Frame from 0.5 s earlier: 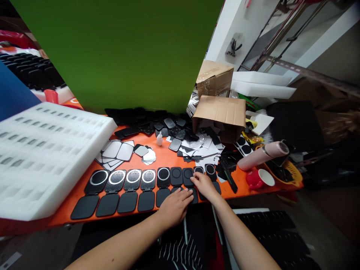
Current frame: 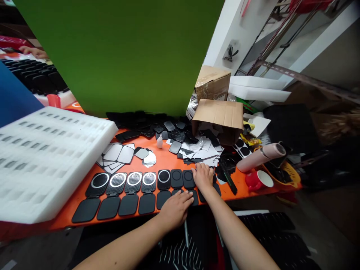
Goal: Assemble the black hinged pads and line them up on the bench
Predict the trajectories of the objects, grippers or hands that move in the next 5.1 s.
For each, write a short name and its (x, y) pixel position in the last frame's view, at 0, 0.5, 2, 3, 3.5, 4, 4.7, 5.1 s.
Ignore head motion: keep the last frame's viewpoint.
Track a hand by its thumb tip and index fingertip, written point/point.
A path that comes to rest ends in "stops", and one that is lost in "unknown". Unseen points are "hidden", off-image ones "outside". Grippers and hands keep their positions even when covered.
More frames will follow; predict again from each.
black adhesive pad: hidden hidden hidden (154, 193) (152, 205) (161, 225) (152, 182) (152, 181)
black adhesive pad: hidden hidden hidden (164, 175) (164, 178) (151, 225) hidden hidden
white backing sheet: hidden hidden hidden (164, 181) (165, 187) (162, 225) stops
left hand: (188, 210)/(196, 200) (186, 210)/(196, 200) (177, 185)/(179, 182) (168, 180)/(171, 176) (169, 185)/(172, 180) (156, 225)/(159, 226) (165, 217)/(168, 212) (164, 216)/(169, 212)
right hand: (194, 168)/(197, 167) (198, 161)/(195, 160) (191, 147)/(191, 148) (177, 182)/(171, 177) (183, 190)/(175, 178) (189, 208)/(182, 203) (169, 180)/(168, 179) (169, 180)/(168, 180)

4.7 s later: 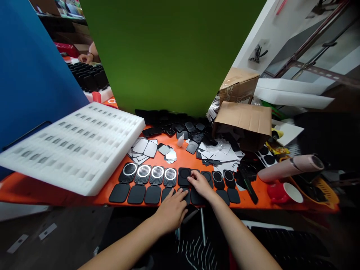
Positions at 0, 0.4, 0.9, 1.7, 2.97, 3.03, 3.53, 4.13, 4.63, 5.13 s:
black adhesive pad: hidden hidden hidden hidden (187, 192) (190, 191) (206, 180) (194, 171) (177, 195) (176, 176)
white backing sheet: (188, 216) (189, 217) (188, 218) (187, 220) (173, 193) (173, 192) (148, 147) (144, 144) stops
left hand: (186, 211)/(189, 208) (186, 210)/(189, 207) (185, 210)/(188, 208) (186, 209)/(188, 209) (169, 187)/(171, 192) (168, 187)/(169, 190) (148, 148)/(149, 148) (169, 173)/(170, 172) (171, 199)/(172, 199) (164, 206)/(170, 197)
right hand: (190, 178)/(189, 177) (189, 178)/(189, 178) (189, 178)/(189, 178) (189, 165)/(192, 163) (199, 191)/(199, 193) (202, 190)/(203, 191) (217, 184)/(217, 184) (205, 181)/(205, 181) (190, 199)/(190, 190) (181, 181)/(182, 183)

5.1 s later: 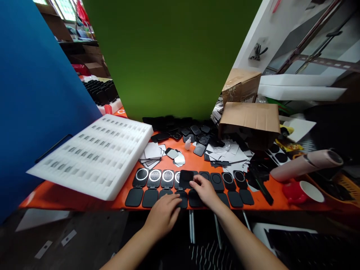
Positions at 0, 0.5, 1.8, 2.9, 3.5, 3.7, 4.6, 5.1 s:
black adhesive pad: (187, 178) (179, 180) stops
left hand: (177, 208)/(182, 200) (179, 210)/(182, 205) (179, 209)/(181, 207) (180, 206)/(183, 203) unknown
right hand: (192, 183)/(193, 185) (185, 182)/(187, 184) (184, 181)/(185, 184) (209, 152)/(211, 151) (212, 148)/(212, 148) (218, 145)/(216, 146) (199, 210)/(192, 208) (191, 208)/(186, 212)

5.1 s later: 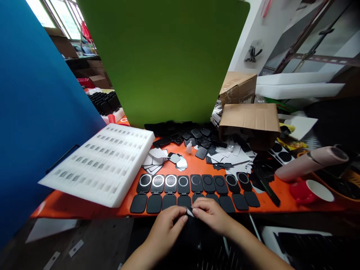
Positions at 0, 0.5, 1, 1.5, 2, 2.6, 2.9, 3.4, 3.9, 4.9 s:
black adhesive pad: (191, 212) (209, 180) (176, 185) (171, 184) (170, 184) (170, 183) (170, 184) (170, 184) (170, 180) (170, 180)
black adhesive pad: hidden (174, 226) hidden hidden hidden hidden hidden hidden (171, 210) (186, 191)
white backing sheet: (189, 214) (177, 209) (183, 209) (183, 209) (183, 210) (183, 210) (183, 210) (182, 211) (169, 189) (173, 179)
left hand: (186, 216)/(190, 217) (169, 212)/(172, 215) (170, 210)/(175, 208) (170, 210)/(175, 207) (170, 210)/(175, 207) (170, 210)/(175, 207) (170, 209)/(175, 206) (170, 210)/(175, 208) (168, 201)/(169, 201) (176, 189)/(177, 187)
right hand: (194, 212)/(190, 216) (215, 179)/(210, 181) (183, 185)/(180, 183) (175, 182)/(176, 184) (175, 182)/(176, 184) (174, 182)/(175, 183) (174, 182)/(175, 183) (171, 180)/(176, 177) (175, 206)/(171, 202) (192, 186)/(187, 190)

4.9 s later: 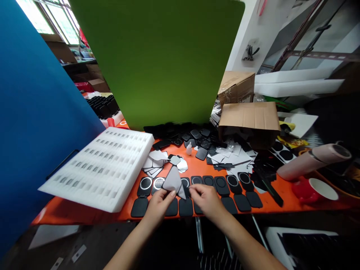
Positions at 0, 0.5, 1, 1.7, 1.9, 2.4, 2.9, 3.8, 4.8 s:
black adhesive pad: (186, 193) (214, 169) (189, 178) (161, 184) (155, 186) (154, 187) (154, 187) (154, 187) (158, 185)
white backing sheet: (174, 181) (159, 159) stops
left hand: (177, 191)/(177, 189) (154, 160)/(157, 161) (175, 180)/(188, 186) (158, 214)/(164, 206) (156, 214)/(162, 205) (155, 213)/(160, 205) (155, 213)/(160, 205) (155, 214)/(161, 207) (159, 207)/(161, 201)
right hand: (192, 188)/(188, 192) (225, 172)/(222, 174) (191, 194)/(188, 187) (167, 186)/(169, 187) (162, 187)/(164, 188) (161, 188)/(162, 189) (161, 188)/(163, 190) (161, 188)/(162, 190) (216, 159)/(216, 155)

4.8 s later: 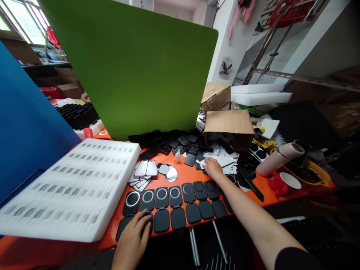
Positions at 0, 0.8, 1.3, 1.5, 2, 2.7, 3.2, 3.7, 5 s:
black adhesive pad: hidden hidden (197, 178) (192, 192) (187, 210) (190, 191) (193, 174) (194, 191) (194, 179)
black pad with white backing: hidden hidden (189, 191) (184, 210) (184, 226) (149, 223) (164, 196) (166, 195) (185, 200)
left hand: (150, 225)/(152, 218) (165, 231)/(168, 223) (177, 198)/(175, 186) (187, 196)/(187, 197) (184, 209)/(188, 204) (144, 223)/(144, 219) (161, 205)/(158, 202) (167, 208)/(163, 205) (192, 208)/(194, 204)
right hand: (204, 165)/(204, 160) (200, 159)/(203, 161) (203, 171)/(202, 175) (197, 185)/(196, 184) (190, 204)/(186, 211) (196, 189)/(192, 186) (194, 198)/(187, 190) (203, 195)/(204, 179) (199, 210)/(197, 185)

